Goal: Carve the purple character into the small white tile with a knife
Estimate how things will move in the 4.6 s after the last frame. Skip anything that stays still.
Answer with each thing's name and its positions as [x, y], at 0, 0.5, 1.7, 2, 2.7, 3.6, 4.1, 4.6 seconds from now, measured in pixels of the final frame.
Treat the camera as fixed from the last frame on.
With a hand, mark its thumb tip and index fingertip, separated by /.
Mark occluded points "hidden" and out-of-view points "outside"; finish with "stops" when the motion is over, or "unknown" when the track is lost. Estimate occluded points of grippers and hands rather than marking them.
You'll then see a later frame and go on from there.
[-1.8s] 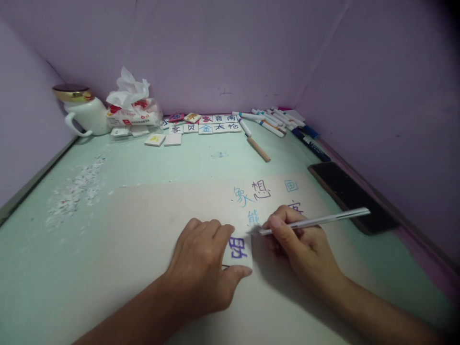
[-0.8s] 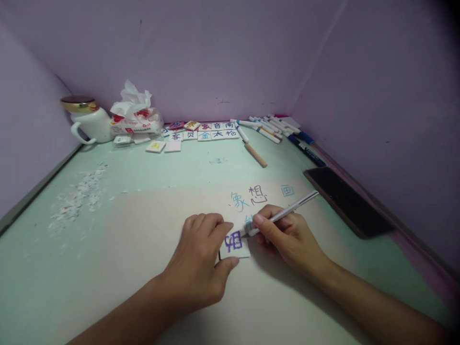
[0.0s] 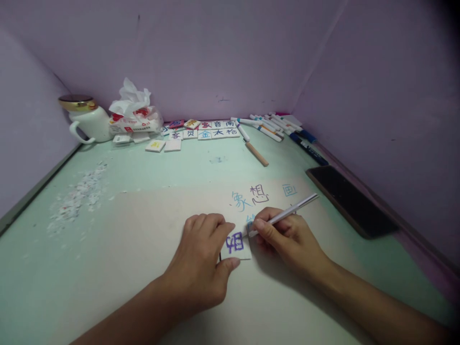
left hand: [230, 256]/[237, 230] [230, 256]/[236, 231] [231, 256]/[239, 233] [230, 256]/[241, 232] [230, 254]/[240, 233] [236, 256]/[235, 220] [231, 254]/[234, 226] [230, 253]/[235, 227]
right hand: [251, 218]/[254, 235] [250, 218]/[257, 239] [254, 211]/[262, 230] [257, 214]/[263, 234] [252, 217]/[262, 240] [258, 212]/[261, 231] [252, 219]/[259, 238] [247, 223]/[255, 243]

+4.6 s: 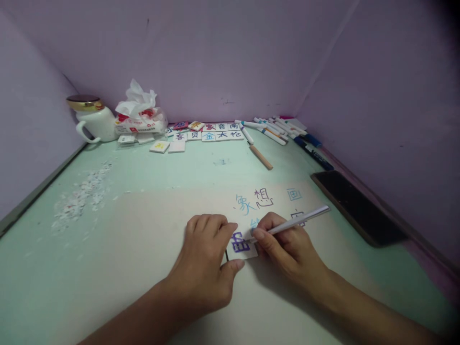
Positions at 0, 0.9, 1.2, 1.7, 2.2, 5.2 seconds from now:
silver craft knife: [287, 224] [280, 218] [284, 218] [278, 223] [281, 224] [286, 213]
right hand: [253, 227]/[261, 248] [254, 221]/[264, 243] [258, 217]/[266, 238] [254, 225]/[264, 246] [252, 229]/[261, 247] [262, 213]/[267, 235]

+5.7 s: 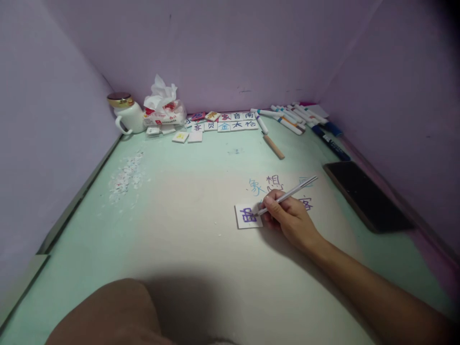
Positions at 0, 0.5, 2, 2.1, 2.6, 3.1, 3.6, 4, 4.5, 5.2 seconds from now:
silver craft knife: [285, 196] [288, 196] [290, 201] [288, 198] [289, 199] [288, 204] [287, 202] [290, 204] [296, 207] [292, 201]
right hand: [263, 197]/[267, 213] [269, 193]/[270, 209] [266, 201]/[266, 215] [265, 200]/[265, 214] [262, 203]/[263, 215] [259, 206]/[262, 216] [260, 203]/[262, 215] [262, 201]/[269, 219] [263, 205]/[272, 216] [265, 201]/[270, 216]

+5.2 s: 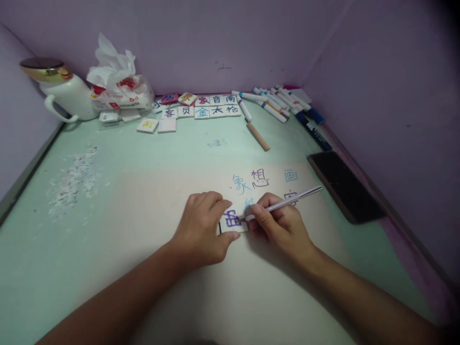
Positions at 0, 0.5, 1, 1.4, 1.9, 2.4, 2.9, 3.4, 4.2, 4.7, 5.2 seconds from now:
left hand: [234, 231]/[231, 208] [234, 230]/[233, 209] [234, 231]/[234, 209] [234, 230]/[234, 210] [235, 230]/[235, 209] [235, 230]/[234, 210] [234, 230]/[234, 209] [235, 231]/[233, 208] [235, 230]/[233, 210] [237, 230]/[232, 212] [246, 244]/[234, 201]
right hand: [251, 206]/[256, 221] [247, 206]/[252, 223] [245, 201]/[253, 227] [246, 201]/[252, 223] [253, 199]/[258, 219] [248, 204]/[254, 226] [246, 202]/[254, 226] [254, 194]/[258, 213] [250, 208]/[256, 226] [250, 207]/[258, 226] [251, 203]/[259, 223]

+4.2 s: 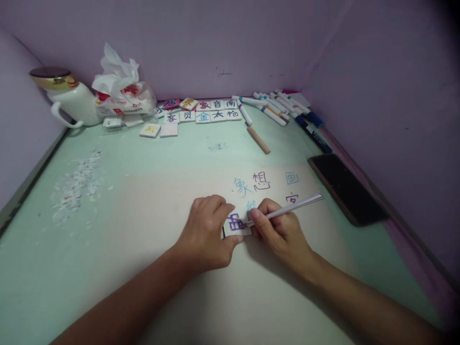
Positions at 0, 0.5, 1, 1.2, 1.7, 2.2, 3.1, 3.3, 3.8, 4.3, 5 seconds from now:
small white tile with purple character: [236, 222] [236, 222] [237, 225] [235, 225] [234, 224] [234, 225] [230, 223] [223, 221] [225, 224] stops
silver craft knife: [282, 211] [281, 210] [282, 208] [282, 208] [280, 207] [289, 203] [270, 194] [272, 202] [274, 201] [275, 206] [273, 205]
left hand: [237, 233]/[235, 213] [239, 233]/[234, 215] [249, 247]/[236, 204] [238, 237]/[235, 210] [244, 236]/[232, 217] [249, 236]/[223, 222] [229, 232]/[221, 219] [222, 229]/[213, 215] [220, 233]/[228, 212] stops
right hand: [253, 211]/[259, 229] [252, 210]/[260, 229] [253, 206]/[261, 226] [253, 206]/[262, 228] [252, 205]/[260, 228] [260, 197]/[264, 212] [246, 184]/[248, 201] [245, 195]/[248, 212] [249, 200]/[251, 216] [245, 208]/[247, 220] [243, 207]/[248, 222]

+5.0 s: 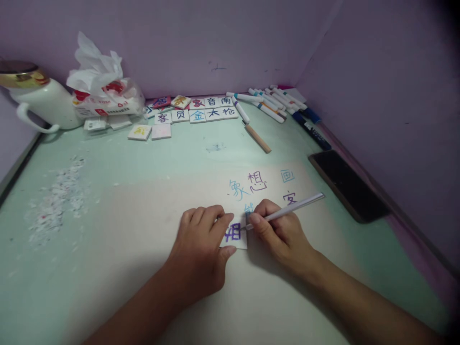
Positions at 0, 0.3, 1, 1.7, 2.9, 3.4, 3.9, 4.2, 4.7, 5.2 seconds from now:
silver craft knife: [283, 212] [281, 212] [274, 215] [284, 211] [288, 208] [290, 214] [287, 219] [284, 219] [283, 219] [278, 216]
left hand: [230, 242]/[234, 220] [229, 242]/[234, 219] [227, 242]/[232, 221] [228, 240]/[233, 218] [237, 248]/[229, 221] [234, 254]/[237, 219] [242, 255]/[232, 231] stops
right hand: [251, 215]/[257, 230] [251, 212]/[260, 231] [247, 211]/[257, 234] [255, 214]/[258, 230] [260, 205]/[264, 225] [260, 212]/[262, 230] [253, 219]/[256, 233] [249, 220]/[254, 235] [249, 221]/[254, 237] [247, 215]/[253, 232]

